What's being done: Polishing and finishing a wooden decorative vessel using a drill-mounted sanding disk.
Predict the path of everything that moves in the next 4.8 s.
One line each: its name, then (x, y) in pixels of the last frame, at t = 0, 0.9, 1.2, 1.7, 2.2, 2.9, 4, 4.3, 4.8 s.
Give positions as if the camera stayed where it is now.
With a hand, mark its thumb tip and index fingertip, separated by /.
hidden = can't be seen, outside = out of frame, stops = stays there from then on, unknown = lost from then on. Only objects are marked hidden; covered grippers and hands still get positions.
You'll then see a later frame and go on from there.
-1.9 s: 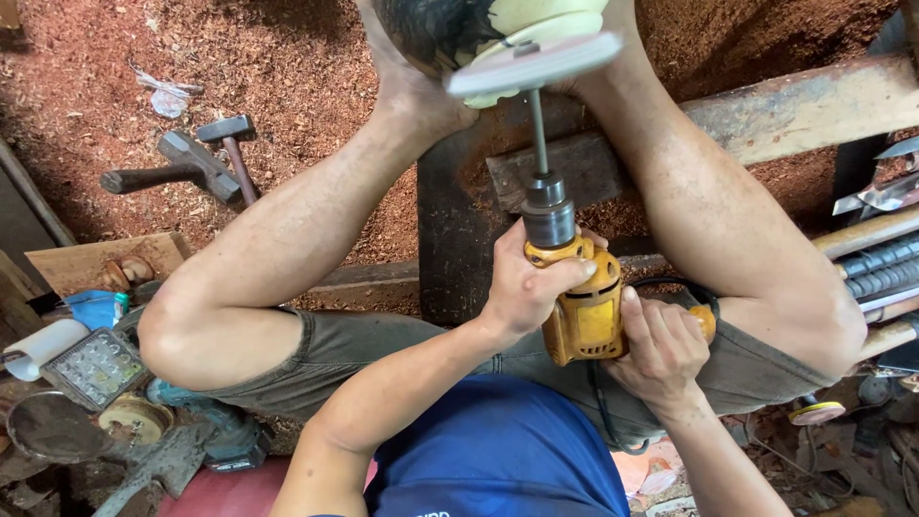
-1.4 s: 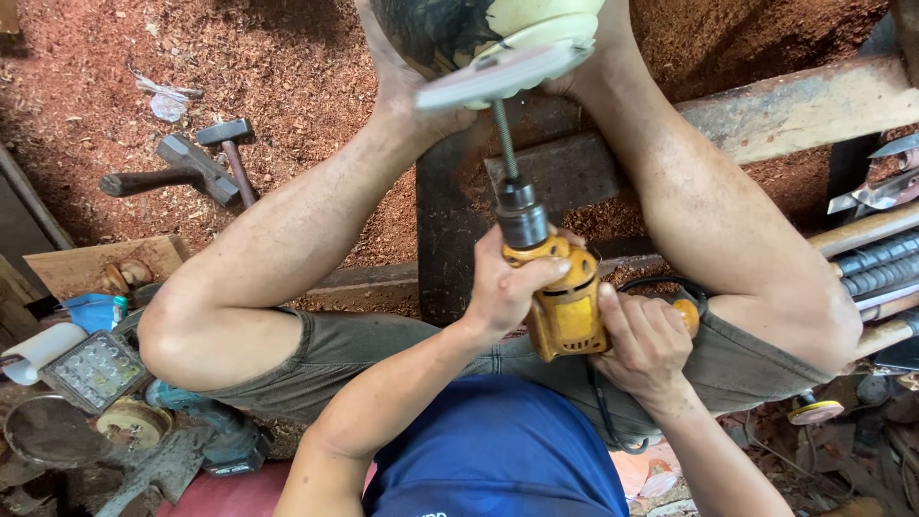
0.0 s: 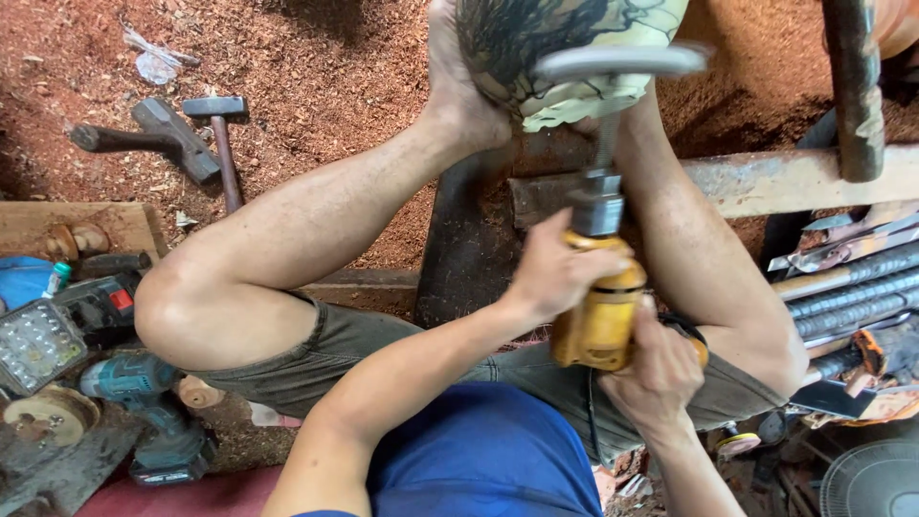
yellow drill with sanding disk: (599, 263) (590, 255) (604, 256) (484, 261) (610, 273) (591, 277) (529, 275) (545, 282) (552, 283)
left hand: (619, 256)/(610, 240) (605, 242)/(601, 227) (641, 248)/(624, 223) (489, 237)/(499, 239) (642, 256)/(628, 237) (615, 261)/(601, 246) (536, 256)/(537, 247) (550, 263)/(551, 255) (558, 265)/(557, 253)
right hand: (612, 346)/(645, 304) (603, 359)/(635, 294) (604, 371)/(656, 301) (532, 360)/(535, 287) (628, 378)/(667, 311) (622, 370)/(645, 315) (587, 366)/(582, 294) (601, 369)/(599, 306) (595, 361)/(603, 302)

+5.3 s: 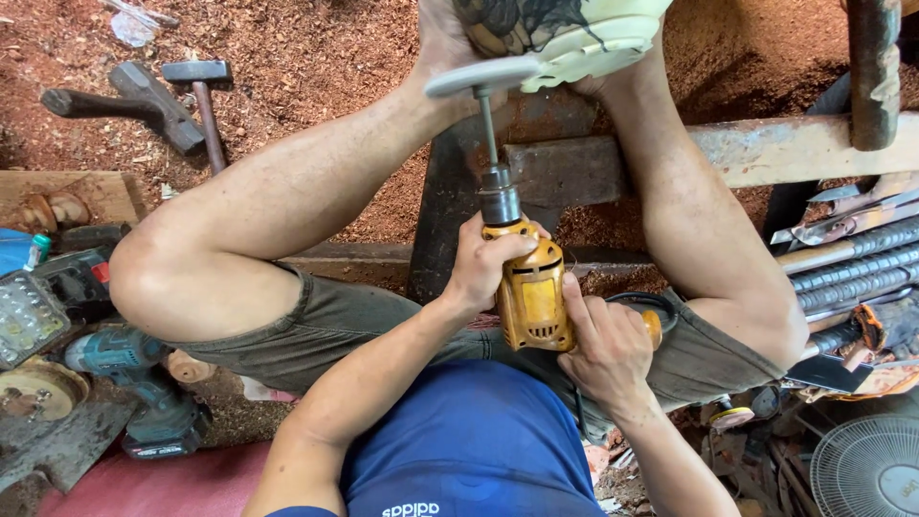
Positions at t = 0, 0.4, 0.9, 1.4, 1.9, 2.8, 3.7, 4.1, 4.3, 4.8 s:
yellow drill with sanding disk: (523, 256) (565, 261) (518, 251) (523, 249) (537, 240) (406, 201) (394, 193) (400, 190) (409, 194) (454, 222)
black and cream wooden vase: (560, 24) (560, 24) (560, 24) (560, 24) (560, 24) outside (544, 12) outside outside outside
left hand: (530, 241)/(529, 229) (576, 249)/(571, 232) (521, 233)/(525, 223) (525, 231)/(529, 221) (550, 225)/(551, 208) (398, 183)/(410, 170) (388, 179)/(396, 162) (392, 173)/(398, 155) (402, 179)/(405, 154) (469, 194)/(468, 190)
right hand: (572, 339)/(572, 275) (585, 324)/(618, 289) (570, 332)/(564, 267) (574, 329)/(567, 263) (578, 311)/(592, 265) outside outside outside outside (490, 313)/(506, 236)

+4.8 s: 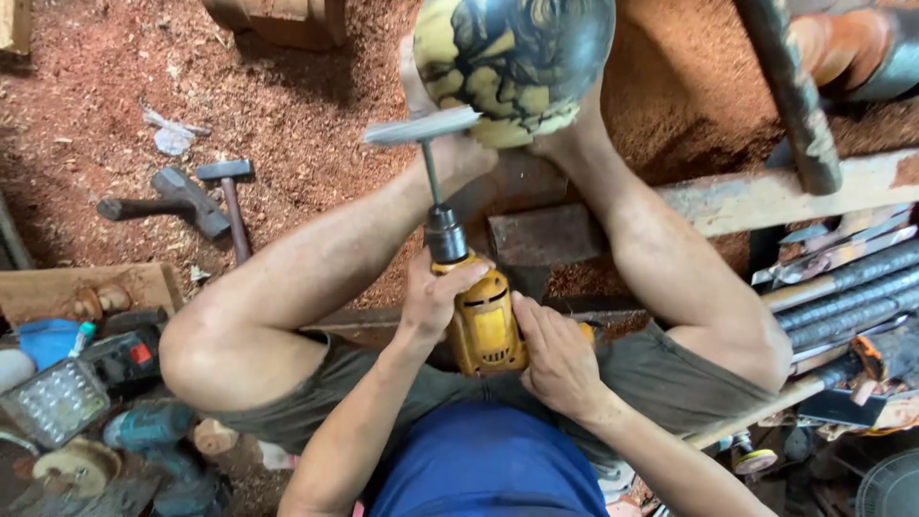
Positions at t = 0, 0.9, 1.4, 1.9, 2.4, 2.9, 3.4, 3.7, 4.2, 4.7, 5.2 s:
yellow drill with sanding disk: (471, 290) (558, 281) (543, 274) (497, 284) (505, 282) (520, 287) (539, 286) (498, 282) (530, 317) (582, 272) (572, 266)
left hand: (481, 265)/(480, 261) (580, 266)/(568, 251) (562, 259)/(550, 240) (500, 269)/(500, 259) (508, 268)/(506, 258) (526, 275)/(523, 262) (553, 278)/(549, 259) (504, 269)/(501, 261) (523, 317)/(538, 284) (586, 253)/(588, 244) (566, 242)/(576, 237)
right hand: (515, 368)/(519, 297) (573, 340)/(603, 296) (571, 332)/(589, 288) (547, 343)/(543, 288) (552, 342)/(546, 288) (563, 345)/(566, 293) (566, 339)/(583, 300) (550, 342)/(541, 287) (581, 389)/(583, 327) (617, 359)/(617, 305) (605, 347)/(608, 300)

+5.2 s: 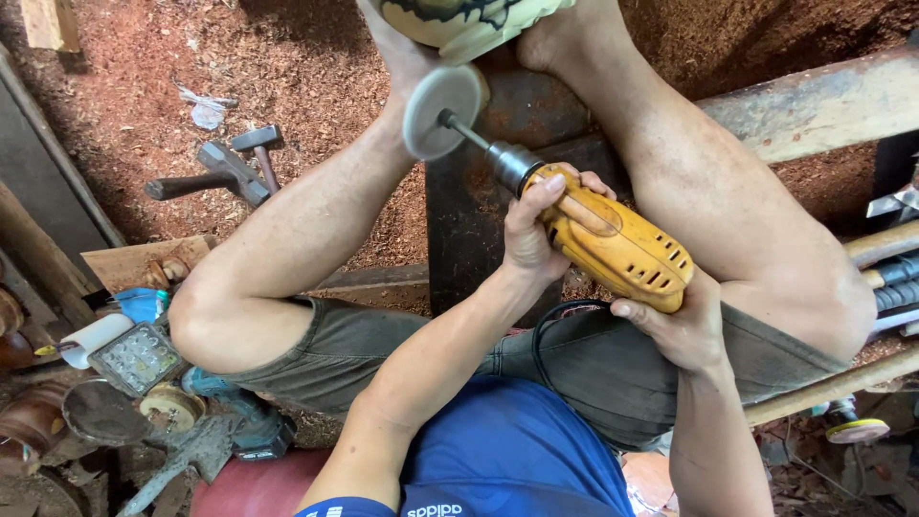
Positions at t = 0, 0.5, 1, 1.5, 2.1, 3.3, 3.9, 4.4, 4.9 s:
yellow drill with sanding disk: (574, 213) (610, 232) (580, 261) (496, 254) (481, 247) (577, 197) (540, 224) (543, 232) (579, 204)
left hand: (556, 184)/(576, 176) (601, 206)/(610, 194) (579, 256)/(589, 225) (497, 240)/(499, 205) (478, 241)/(486, 206) (603, 172)/(596, 150) (560, 210)/(554, 180) (558, 220)/(555, 188) (606, 182)/(597, 157)
right hand: (616, 308)/(628, 251) (642, 329)/(663, 262) (602, 360)/(625, 267) (540, 316)/(557, 248) (538, 293)/(537, 247) (561, 277)/(631, 220) (541, 288)/(602, 237) (545, 293)/(598, 242) (565, 283)/(629, 223)

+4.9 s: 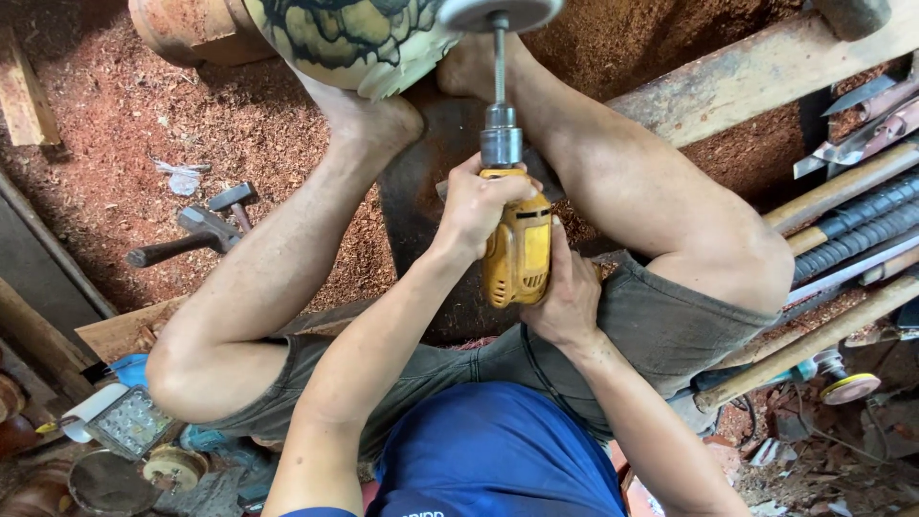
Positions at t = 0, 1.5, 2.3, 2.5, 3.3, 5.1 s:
yellow drill with sanding disk: (514, 210) (436, 244) (439, 241) (480, 216) (453, 233) (375, 343)
black and cream wooden vase: (352, 32) (352, 32) (352, 32) (352, 32) (352, 32) (467, 74)
left hand: (529, 185)/(520, 166) (431, 241)/(434, 213) (435, 239)/(438, 209) (487, 212)/(483, 184) (453, 225)/(449, 198) (369, 330)/(369, 316)
right hand: (522, 286)/(560, 219) (504, 278)/(481, 240) (515, 280)/(483, 236) (507, 275)/(515, 231) (495, 275)/(486, 234) outside

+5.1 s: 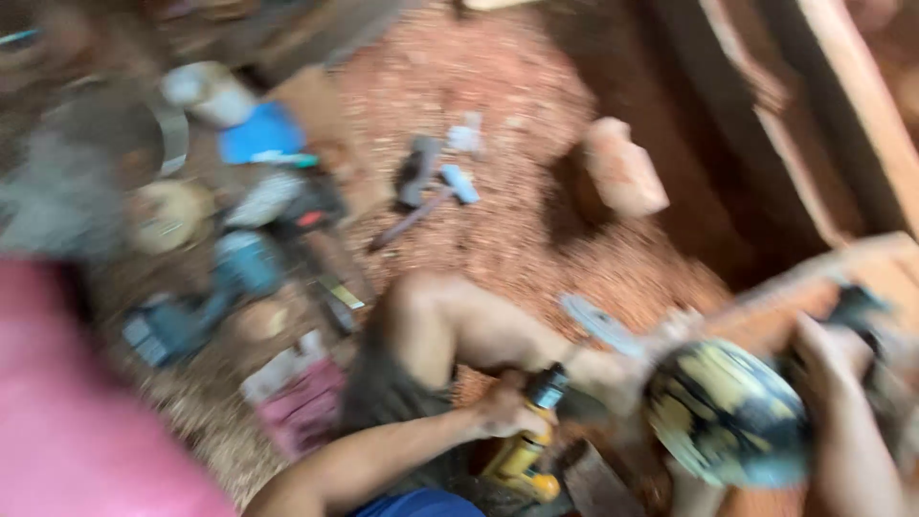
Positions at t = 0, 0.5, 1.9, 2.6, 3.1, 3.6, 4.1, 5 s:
yellow drill with sanding disk: (527, 437) (540, 401) outside (666, 506) outside outside outside outside
black and cream wooden vase: (729, 409) (770, 380) (904, 440) stops
left hand: (543, 432)/(548, 419) (547, 397)/(558, 379) outside (685, 503)/(692, 489) outside (707, 513)/(716, 498) outside outside
right hand: (798, 339)/(799, 355) (825, 290)/(855, 303) outside outside outside outside outside outside

